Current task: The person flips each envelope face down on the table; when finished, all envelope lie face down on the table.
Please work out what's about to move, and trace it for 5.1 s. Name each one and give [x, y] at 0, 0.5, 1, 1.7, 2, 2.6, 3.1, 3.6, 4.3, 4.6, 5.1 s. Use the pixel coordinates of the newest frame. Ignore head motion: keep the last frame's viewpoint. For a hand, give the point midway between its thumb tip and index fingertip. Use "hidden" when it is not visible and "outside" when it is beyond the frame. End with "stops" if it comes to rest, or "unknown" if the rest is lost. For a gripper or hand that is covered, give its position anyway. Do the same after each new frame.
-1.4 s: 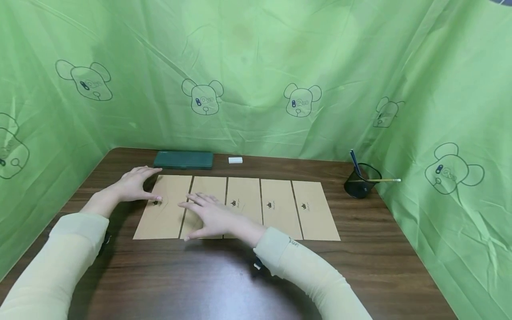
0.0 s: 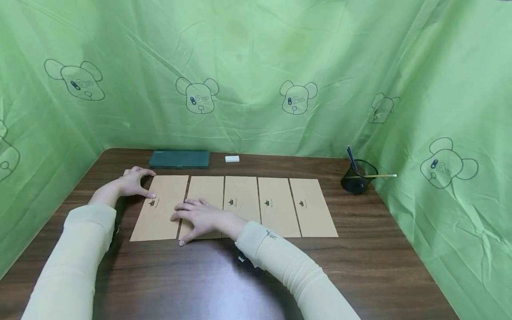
brown paper envelope: [161, 206] [161, 206] [159, 204] [165, 201] [167, 202] [111, 242] [122, 235] [142, 220] [153, 214] [155, 209] [156, 208]
left hand: [152, 186] [151, 180] [150, 175] [148, 169] [150, 165] [149, 186] [144, 198] [154, 189] [162, 191] [165, 187] [172, 183]
right hand: [171, 234] [170, 234] [169, 231] [157, 210] [156, 213] [165, 215] [166, 223] [158, 239] [166, 239] unknown

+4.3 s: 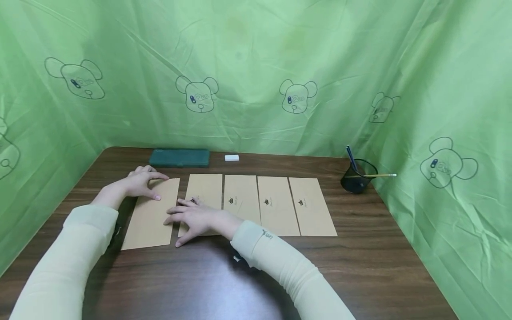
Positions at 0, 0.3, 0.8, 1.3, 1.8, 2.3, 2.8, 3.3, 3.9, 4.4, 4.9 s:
left hand: [161, 189] [165, 186] [172, 182] [190, 182] [192, 183] [190, 184] [190, 182] [187, 182] [183, 170] [189, 168] [193, 159]

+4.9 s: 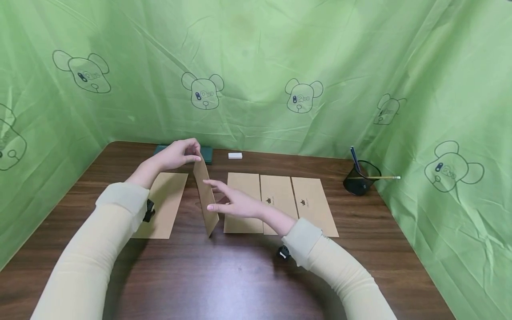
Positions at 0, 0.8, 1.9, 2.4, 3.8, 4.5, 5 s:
left hand: [197, 157] [205, 149] [193, 165] [195, 176] [196, 183] [221, 177] [230, 178]
right hand: [203, 195] [214, 202] [217, 205] [215, 214] [212, 220] [237, 217] [247, 217]

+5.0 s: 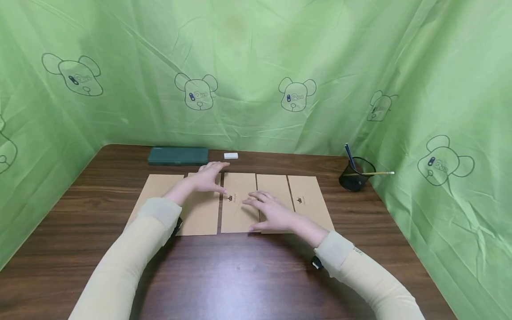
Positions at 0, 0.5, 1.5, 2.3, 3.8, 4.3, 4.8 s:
brown paper envelope: [240, 202] [240, 202] [240, 201] [241, 200] [251, 191] stops
left hand: [226, 178] [226, 181] [226, 184] [226, 175] [237, 158] [241, 152] [234, 161]
right hand: [244, 217] [249, 221] [249, 220] [248, 218] [247, 187] [256, 185] [257, 184]

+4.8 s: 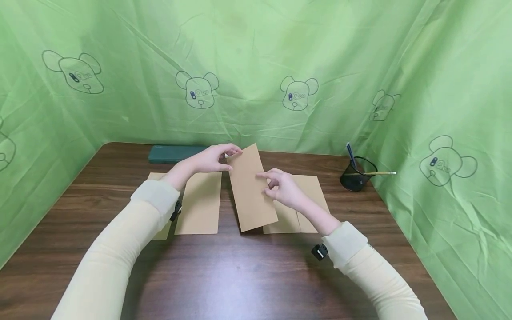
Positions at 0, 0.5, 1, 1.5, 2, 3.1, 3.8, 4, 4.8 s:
brown paper envelope: [252, 188] [247, 193] [241, 197] [241, 200] stops
left hand: [235, 160] [234, 171] [233, 177] [232, 180] [230, 183] [248, 177] [260, 181] [261, 183] [261, 185]
right hand: [258, 183] [254, 190] [251, 203] [251, 205] [251, 207] [274, 202] [289, 213] [289, 217] [291, 220]

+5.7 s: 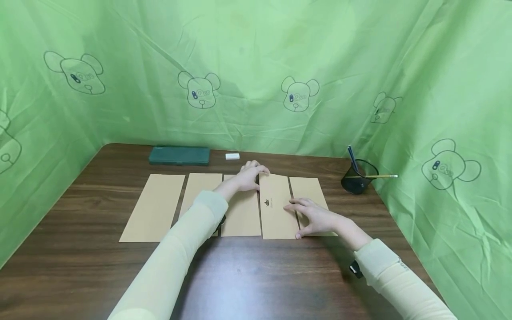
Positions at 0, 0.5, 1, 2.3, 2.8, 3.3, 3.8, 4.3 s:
brown paper envelope: [278, 205] [281, 204] [282, 200] [285, 187] [286, 186] [284, 191] [279, 198] [277, 200]
left hand: [264, 182] [265, 177] [265, 172] [271, 153] [270, 160] [265, 168] [264, 179] [264, 184]
right hand: [290, 223] [282, 208] [275, 197] [288, 183] [294, 178] [293, 185] [287, 197] [285, 200]

